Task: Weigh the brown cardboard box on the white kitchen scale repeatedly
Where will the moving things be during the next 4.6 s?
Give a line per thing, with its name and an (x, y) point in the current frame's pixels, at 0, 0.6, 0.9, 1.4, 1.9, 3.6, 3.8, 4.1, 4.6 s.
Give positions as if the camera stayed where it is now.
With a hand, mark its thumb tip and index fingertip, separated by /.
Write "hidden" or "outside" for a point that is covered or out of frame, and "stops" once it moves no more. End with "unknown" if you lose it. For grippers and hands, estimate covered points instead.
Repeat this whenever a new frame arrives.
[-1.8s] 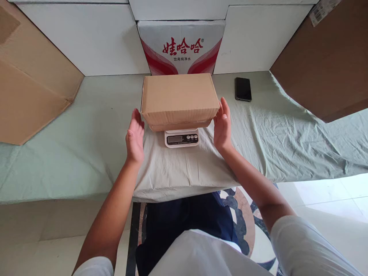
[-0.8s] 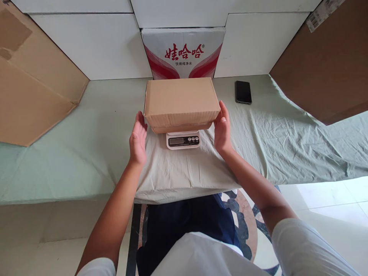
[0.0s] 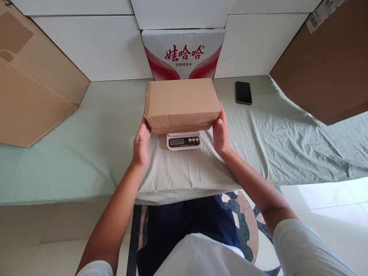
small brown cardboard box: (182, 105) (183, 106) (183, 102) (180, 77) (180, 86) (180, 86) (180, 86) (180, 86) (178, 81)
right hand: (220, 120)/(217, 102) (213, 121)/(212, 104) (214, 120)/(214, 100) (210, 82)/(207, 71) (205, 89)/(204, 83) (205, 90)/(201, 84) (203, 90)/(199, 84) (200, 90)/(198, 83) (202, 93)/(202, 77)

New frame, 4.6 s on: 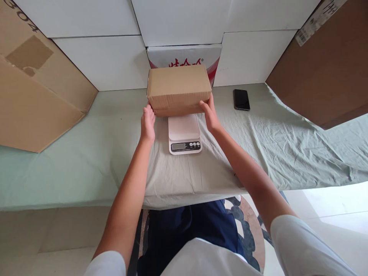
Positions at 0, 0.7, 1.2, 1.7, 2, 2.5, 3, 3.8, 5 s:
small brown cardboard box: (179, 90) (186, 111) (185, 112) (185, 112) (185, 112) (185, 112) (186, 107) (183, 94) (183, 95)
left hand: (143, 106)/(154, 98) (150, 137)/(159, 121) (142, 137)/(149, 119) (138, 135)/(145, 119) (141, 135)/(149, 119) (144, 134)/(153, 119) (147, 131)/(158, 117) (153, 100)/(162, 98) (144, 100)/(154, 97)
right hand: (202, 101)/(202, 86) (209, 126)/(209, 111) (217, 122)/(220, 106) (219, 120)/(220, 108) (218, 120)/(217, 108) (220, 119)/(215, 108) (215, 117)/(211, 104) (203, 95)/(201, 89) unknown

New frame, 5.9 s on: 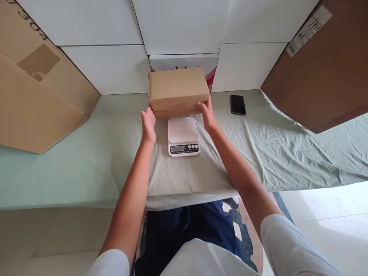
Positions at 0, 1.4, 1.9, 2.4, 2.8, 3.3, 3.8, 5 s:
small brown cardboard box: (178, 93) (185, 116) stops
left hand: (139, 110)/(155, 100) (144, 144)/(157, 126) (140, 142)/(152, 124) (131, 143)/(147, 123) unknown
right hand: (199, 102)/(201, 87) (207, 131)/(208, 114) (214, 127)/(219, 111) (218, 125)/(220, 112) (218, 125)/(218, 113) (217, 125)/(216, 112) (218, 125)/(214, 113) (212, 128)/(208, 118)

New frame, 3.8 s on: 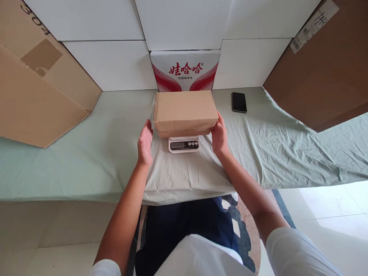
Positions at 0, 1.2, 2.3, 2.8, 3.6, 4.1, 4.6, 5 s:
small brown cardboard box: (186, 113) (186, 113) (186, 112) (183, 82) (181, 95) (180, 96) (180, 95) (179, 92)
left hand: (139, 137)/(149, 120) (148, 139)/(156, 123) (152, 137)/(160, 122) (149, 98)/(159, 86) (155, 102)/(160, 97) (133, 101)/(142, 94) (149, 99)/(156, 96) (149, 98)/(160, 94)
right hand: (217, 122)/(214, 111) (212, 125)/(209, 115) (208, 126)/(208, 113) (206, 90)/(205, 80) (200, 97)/(199, 92) (227, 91)/(225, 87) unknown

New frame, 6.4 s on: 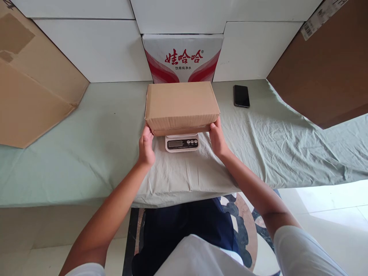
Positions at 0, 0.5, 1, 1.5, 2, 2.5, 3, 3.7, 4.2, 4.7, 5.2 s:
small brown cardboard box: (182, 110) (182, 109) (182, 109) (182, 109) (182, 109) (182, 109) (182, 109) (179, 76) (176, 87) stops
left hand: (143, 135)/(155, 117) (144, 135)/(155, 116) (83, 127)/(100, 109) (115, 127)/(124, 108) (125, 129)/(134, 110) (132, 132)/(144, 113) (141, 134)/(155, 116) (126, 90)/(154, 77) (139, 92)/(155, 87) (139, 91)/(153, 87) (123, 92)/(138, 86)
right hand: (211, 123)/(210, 106) (212, 123)/(209, 106) (245, 112)/(244, 98) (230, 116)/(226, 104) (226, 117)/(222, 105) (222, 120)/(217, 106) (216, 123)/(210, 106) (213, 87)/(210, 69) (203, 88)/(196, 82) (209, 86)/(199, 84) (223, 83)/(213, 83)

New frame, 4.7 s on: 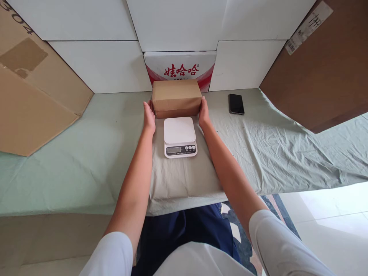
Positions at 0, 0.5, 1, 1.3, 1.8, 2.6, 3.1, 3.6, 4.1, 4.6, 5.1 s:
small brown cardboard box: (177, 98) (176, 98) (176, 99) (175, 99) (172, 90) (179, 117) stops
left hand: (140, 101)/(153, 97) (125, 102)/(139, 96) (147, 102)/(156, 99) (147, 103)/(156, 101) (141, 101)/(151, 96) (149, 140)/(156, 128) (149, 139)/(155, 126) (150, 139)/(154, 125) (149, 139)/(155, 125) (136, 137)/(137, 119) (139, 137)/(145, 120)
right hand: (204, 96)/(196, 93) (218, 93)/(209, 93) (199, 99)/(193, 94) (196, 100)/(192, 93) (196, 93)/(197, 80) (202, 131)/(207, 113) (202, 131)/(206, 114) (201, 131)/(208, 111) (202, 130)/(208, 111) (225, 122)/(228, 108) (213, 126)/(214, 113)

